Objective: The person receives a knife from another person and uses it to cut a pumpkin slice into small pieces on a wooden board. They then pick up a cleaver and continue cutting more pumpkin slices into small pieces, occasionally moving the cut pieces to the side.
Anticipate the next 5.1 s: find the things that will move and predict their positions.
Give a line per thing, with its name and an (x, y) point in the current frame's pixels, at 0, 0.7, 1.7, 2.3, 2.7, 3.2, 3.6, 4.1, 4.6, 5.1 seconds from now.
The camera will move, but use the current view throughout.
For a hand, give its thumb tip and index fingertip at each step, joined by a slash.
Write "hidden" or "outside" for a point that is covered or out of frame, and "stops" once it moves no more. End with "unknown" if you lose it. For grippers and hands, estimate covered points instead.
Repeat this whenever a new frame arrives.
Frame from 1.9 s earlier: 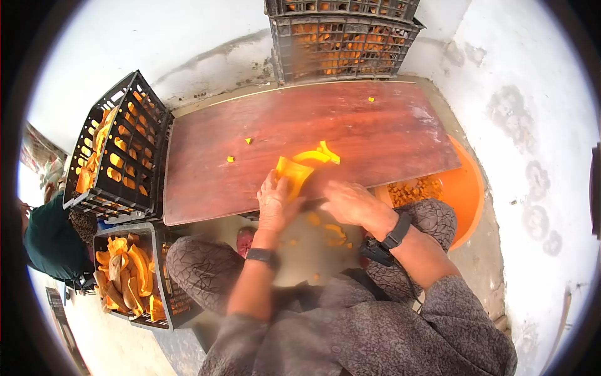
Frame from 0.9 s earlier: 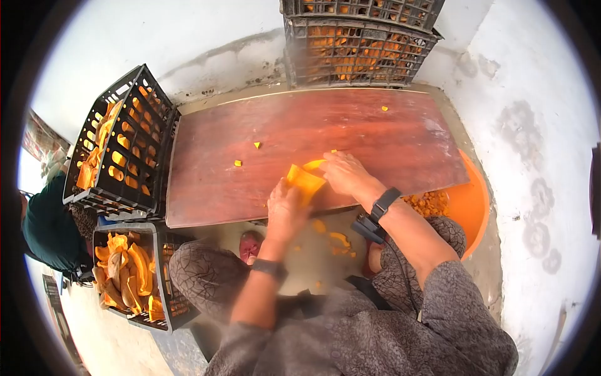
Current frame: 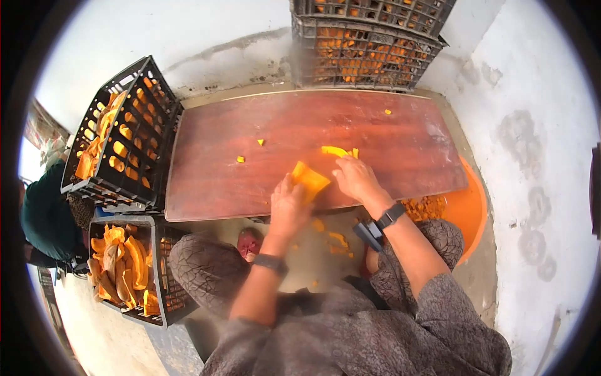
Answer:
steel cleaver: hidden (511, 169) (511, 169) (461, 187) (435, 193) (347, 170) (393, 165) (356, 164) (325, 160) (321, 164)
large pumpkin chunk: (309, 180) (308, 183) (325, 206) (325, 206) (325, 206) (325, 206) (325, 206) (311, 183) (314, 177) (312, 176)
left hand: (309, 205)/(302, 186) (309, 208)/(299, 187) (352, 189)/(362, 154) (429, 183)/(446, 167) (411, 186)/(412, 182) (379, 201)/(378, 198) (349, 178)/(366, 159) (305, 204)/(305, 184) (313, 199)/(311, 184) (313, 195)/(310, 181)
right hand: (337, 174)/(339, 164) (338, 184)/(342, 144) (489, 214)/(459, 192) (460, 240)/(446, 225) (442, 252)/(467, 222) (397, 223)/(407, 206) (389, 204)/(390, 212) (369, 201)/(366, 202) (344, 187)/(350, 188) (342, 190)/(345, 193)

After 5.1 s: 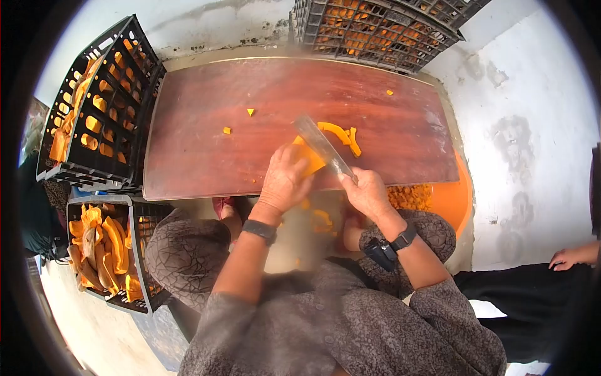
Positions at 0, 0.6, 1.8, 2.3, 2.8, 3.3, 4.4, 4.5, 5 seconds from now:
steel cleaver: (324, 149) (320, 149) (312, 146) (311, 143) (305, 138) (305, 140) (302, 137) (308, 135) (341, 121)
large pumpkin chunk: (308, 157) (309, 158) (307, 157) (308, 156) (307, 157) (308, 157) (301, 156) (285, 151) (247, 143)
left hand: (308, 177)/(306, 162) (309, 177)/(306, 162) (307, 177)/(306, 164) (308, 174)/(307, 161) (306, 174)/(304, 160) (306, 173)/(306, 158) (300, 176)/(301, 162) (286, 170)/(286, 156) (278, 156)/(278, 137)
right hand: (341, 176)/(343, 178) (342, 178)/(348, 179) (339, 181)/(343, 184) (340, 178)/(340, 183) (338, 172)/(337, 176) (335, 171)/(334, 171) (331, 167)/(332, 164) (332, 166)/(335, 165) (351, 159)/(354, 168)

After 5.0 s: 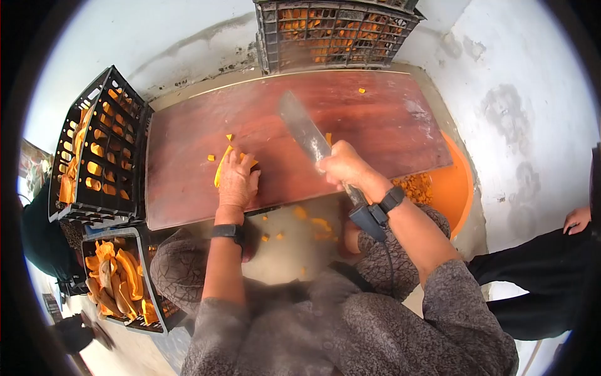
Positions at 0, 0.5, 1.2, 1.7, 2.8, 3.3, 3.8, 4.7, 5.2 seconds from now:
steel cleaver: (305, 130) (325, 117) (354, 116) (323, 139) (328, 142) (330, 143) (312, 151) (327, 152) (322, 156)
curved pumpkin slice: (306, 139) (306, 139) (290, 142) hidden (270, 157) (263, 163) stops
short pumpkin strip: (329, 139) hidden hidden (301, 165) (294, 163) (312, 172) (293, 187) (311, 172) (315, 169)
thin pumpkin slice: hidden hidden hidden hidden (283, 152) (276, 164) stops
left hand: (256, 173)/(253, 156) (287, 162)/(293, 145) (322, 159)/(324, 150) (301, 149)/(293, 148) (294, 169)/(293, 163) (308, 175)/(310, 169) (288, 158)/(300, 147) (309, 186)/(310, 176) (313, 177)/(314, 171)
right hand: (322, 164)/(326, 172) (330, 154)/(330, 160) (356, 149)/(360, 163) (331, 167)/(339, 177) (336, 168)/(339, 177) (336, 169)/(339, 177) (329, 183)/(326, 183) (339, 182)/(346, 193) (339, 185)/(346, 194)

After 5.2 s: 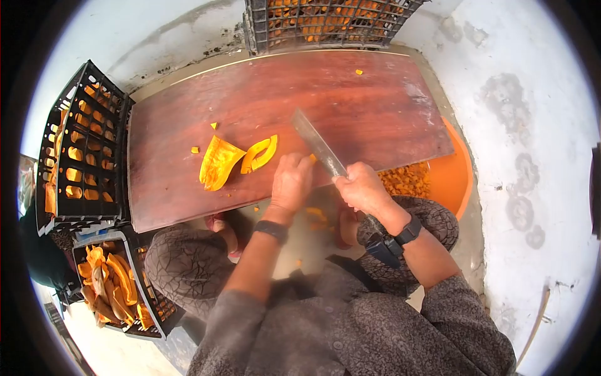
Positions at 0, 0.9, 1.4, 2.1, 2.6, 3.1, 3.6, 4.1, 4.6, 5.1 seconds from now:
steel cleaver: (318, 145) (322, 136) (322, 144) (310, 143) (325, 143) (315, 157) (318, 146) (361, 149) (346, 150) (342, 147)
left hand: (309, 168)/(309, 162) (310, 171)/(315, 160) (309, 169)/(314, 160) (306, 168)/(313, 160) (308, 173)/(312, 163) (305, 168)/(307, 163) (304, 171)/(310, 163) (312, 151)/(312, 132) (321, 139)/(318, 130) (322, 137)/(323, 134)
right hand: (338, 177)/(345, 187) (340, 172)/(343, 183) (342, 180)/(348, 185) (339, 183)/(339, 190) (341, 176)/(348, 190) (340, 189)/(346, 202) (335, 180)/(341, 190) (361, 170)/(360, 177) (340, 172)/(337, 177) (334, 181)/(330, 190)

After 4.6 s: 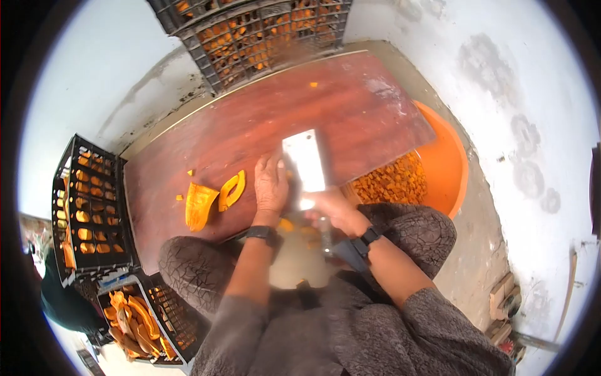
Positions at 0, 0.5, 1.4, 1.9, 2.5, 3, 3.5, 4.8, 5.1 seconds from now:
steel cleaver: (305, 169) (298, 169) (295, 178) (289, 180) (276, 167) (269, 166) (279, 170) (270, 176) (272, 182)
thin pumpkin slice: (238, 190) (238, 190) (238, 190) (238, 190) (238, 190) (236, 185) (237, 187) (274, 187) (273, 188)
left hand: (281, 164)/(278, 155) (278, 163)/(281, 160) (266, 167)/(274, 165) (270, 175)/(271, 166) (249, 184)/(249, 176) (247, 198)/(248, 190) (231, 205)/(226, 191) (270, 197)/(269, 189) (266, 200)/(272, 190)
right hand: (303, 192)/(304, 198) (297, 203)/(296, 212) (295, 210)/(293, 215) (287, 210)/(287, 215) (307, 184)/(310, 186) (294, 192)/(303, 195) (299, 196)/(308, 199) (295, 205)/(308, 203) (296, 208)/(308, 206)

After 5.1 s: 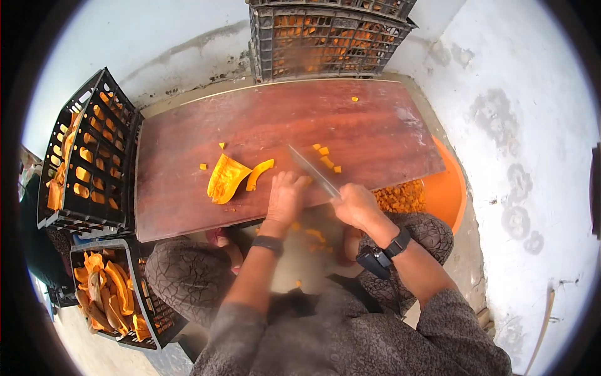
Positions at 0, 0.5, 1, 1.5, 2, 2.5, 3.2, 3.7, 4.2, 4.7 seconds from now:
steel cleaver: (315, 172) (306, 166) (310, 158) (315, 166) (309, 167) (315, 161) (309, 169) (313, 163) (304, 172) (312, 162)
right hand: (334, 200)/(342, 201) (336, 200)/(335, 202) (328, 184)/(336, 187) (334, 195)/(343, 200) (335, 199)/(335, 203) (329, 191)/(338, 203) (334, 196)/(341, 205) (328, 192)/(337, 200) (328, 206)/(330, 216) (324, 192)/(326, 202)

